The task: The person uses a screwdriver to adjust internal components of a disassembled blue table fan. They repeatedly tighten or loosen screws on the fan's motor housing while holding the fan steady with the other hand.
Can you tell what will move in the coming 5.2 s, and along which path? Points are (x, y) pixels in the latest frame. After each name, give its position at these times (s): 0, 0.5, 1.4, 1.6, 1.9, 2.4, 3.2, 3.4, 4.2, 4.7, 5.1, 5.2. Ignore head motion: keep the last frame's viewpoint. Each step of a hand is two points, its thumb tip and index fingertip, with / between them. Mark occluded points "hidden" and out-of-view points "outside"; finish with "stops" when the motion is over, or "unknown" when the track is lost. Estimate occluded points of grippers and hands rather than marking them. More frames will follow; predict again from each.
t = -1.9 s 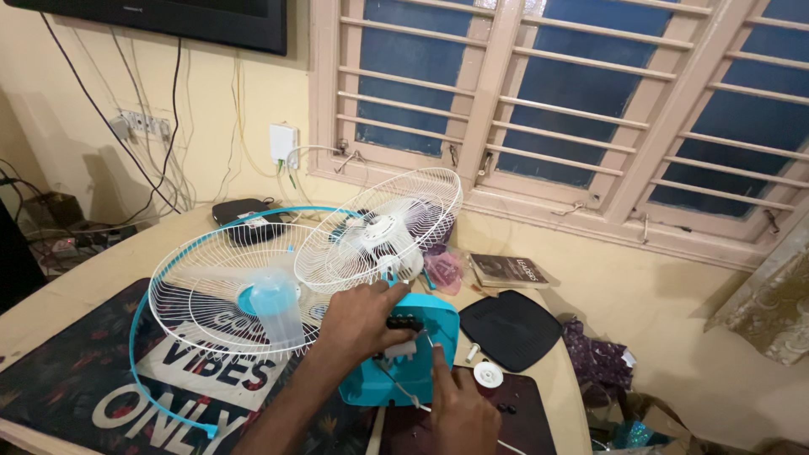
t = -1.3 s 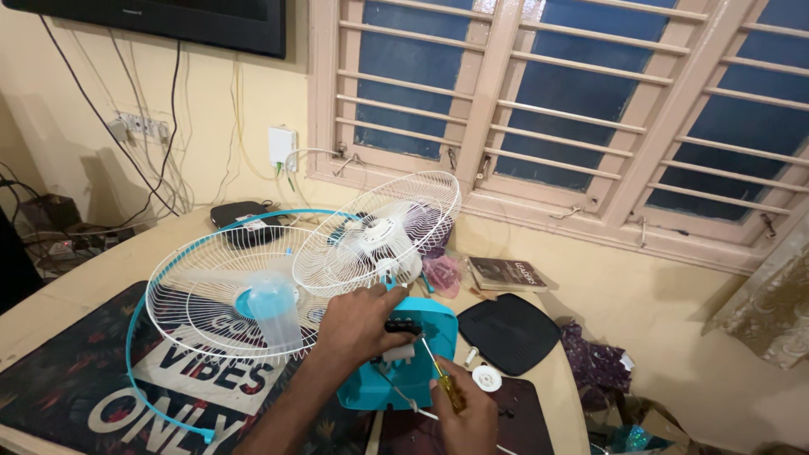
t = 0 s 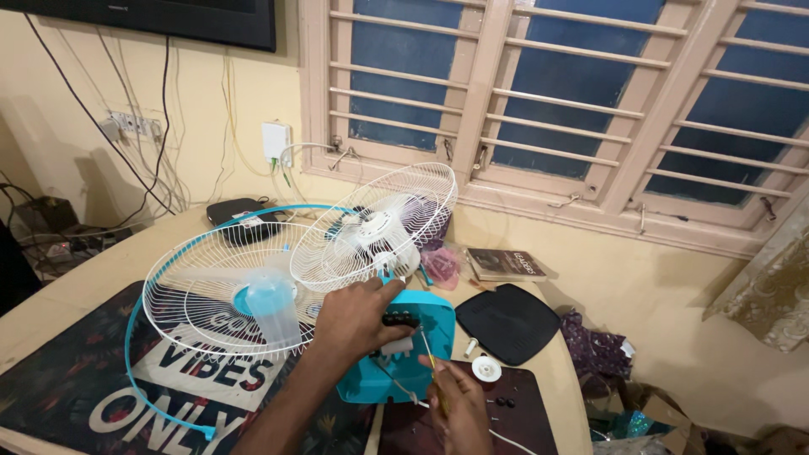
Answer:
yellow-handled screwdriver: (434, 368) (433, 366) (432, 359) (433, 356) (432, 350) (436, 358) (433, 367) (433, 367) (431, 358) stops
right hand: (438, 365)/(420, 360) (437, 362)/(418, 358) (435, 355)/(419, 353) (435, 356)/(426, 353) (433, 360)/(437, 343) (434, 359)/(436, 348) (441, 365)/(428, 344) (440, 365)/(427, 345) (433, 363)/(429, 341) (435, 364)/(428, 343) (433, 362)/(426, 346) (435, 362)/(427, 350)

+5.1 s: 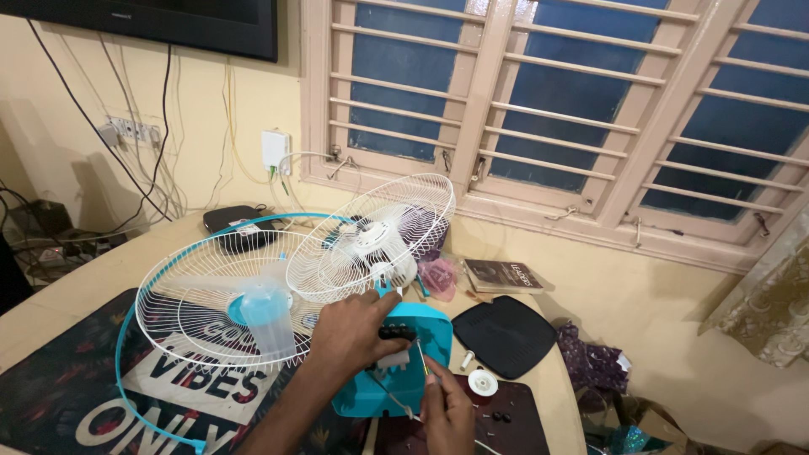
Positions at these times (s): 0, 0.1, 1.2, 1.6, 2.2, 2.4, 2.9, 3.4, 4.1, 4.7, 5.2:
right hand: (430, 375)/(423, 359) (433, 375)/(424, 363) (431, 392)/(434, 352) (427, 375)/(431, 355) (436, 387)/(421, 375) (439, 384)/(419, 375) (439, 380)/(418, 371) (438, 375)/(435, 369) (440, 395)/(438, 355) (447, 384)/(421, 376) (442, 380)/(417, 374)

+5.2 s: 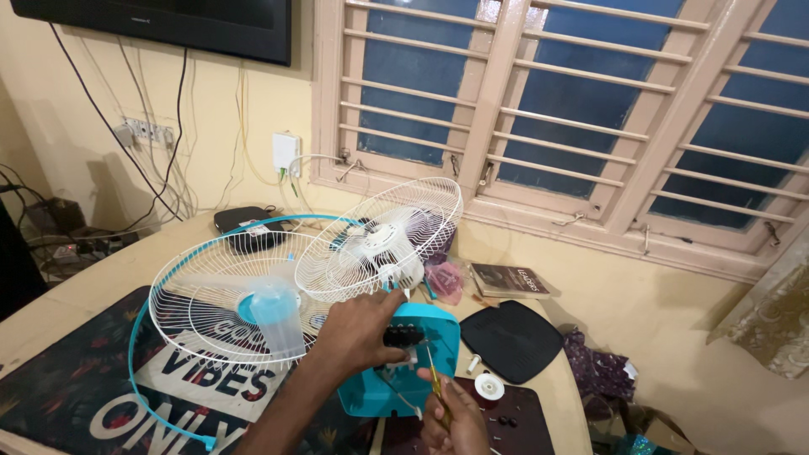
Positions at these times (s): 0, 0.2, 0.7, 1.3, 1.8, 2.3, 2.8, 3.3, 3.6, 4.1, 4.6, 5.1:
yellow-handled screwdriver: (437, 384) (438, 384) (437, 377) (431, 365) (439, 379) (432, 383) (434, 384) (434, 380) (434, 374) (434, 371) (433, 363) (440, 368)
left hand: (403, 361)/(398, 303) (404, 361)/(399, 302) (408, 361)/(398, 303) (407, 357)/(392, 305) (407, 355)/(394, 300) (411, 346)/(395, 301) stops
right hand: (448, 380)/(422, 374) (446, 380)/(422, 374) (446, 371)/(424, 377) (432, 376)/(437, 357) (434, 384)/(439, 362) (444, 383)/(419, 377) (444, 380)/(419, 376) (443, 377)/(419, 375) (442, 374)/(421, 376) (439, 372)/(428, 376) (432, 376)/(442, 359) (443, 368)/(432, 368)

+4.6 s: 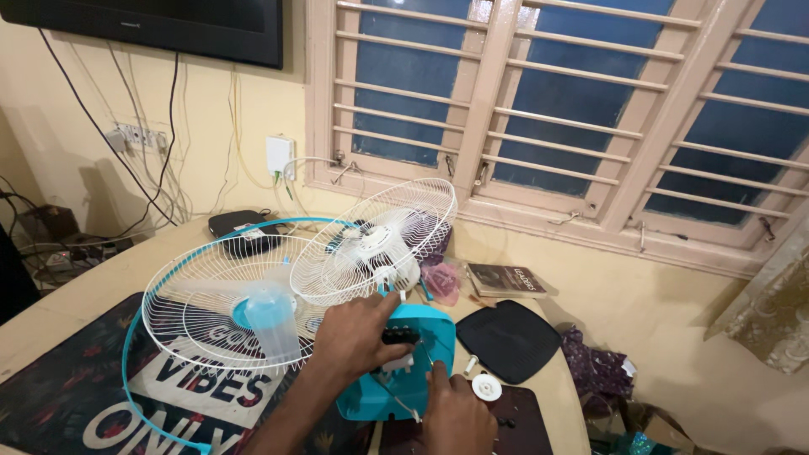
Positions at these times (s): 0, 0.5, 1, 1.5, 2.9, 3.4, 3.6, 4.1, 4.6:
yellow-handled screwdriver: (431, 364) (437, 370) (434, 383) (434, 382) (433, 372) (432, 366) (431, 365) (437, 381) (434, 384)
right hand: (430, 377)/(439, 360) (441, 369)/(430, 370) (442, 380)/(419, 379) (441, 380)/(418, 379) (435, 375)/(421, 375) (431, 380)/(438, 363) (430, 383)/(440, 359) (445, 383)/(423, 379) (442, 381)/(418, 377)

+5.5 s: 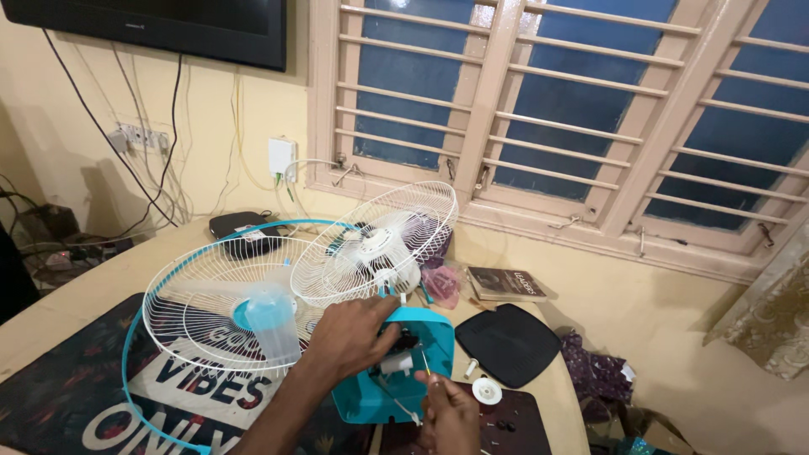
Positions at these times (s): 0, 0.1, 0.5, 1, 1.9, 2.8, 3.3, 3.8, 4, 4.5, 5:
left hand: (398, 327)/(395, 308) (396, 328)/(395, 309) (395, 328)/(395, 307) (391, 335)/(395, 305) (401, 351)/(391, 308) (405, 351)/(393, 306) (406, 351)/(392, 310) (408, 346)/(391, 306) stops
right hand: (434, 381)/(417, 380) (431, 377)/(418, 373) (431, 380)/(436, 368) (435, 386)/(433, 376) (430, 396)/(410, 387) (433, 382)/(416, 382) (425, 383)/(431, 361) (431, 387)/(435, 364) (440, 403)/(442, 369) (436, 393)/(422, 379) (431, 392)/(417, 378)

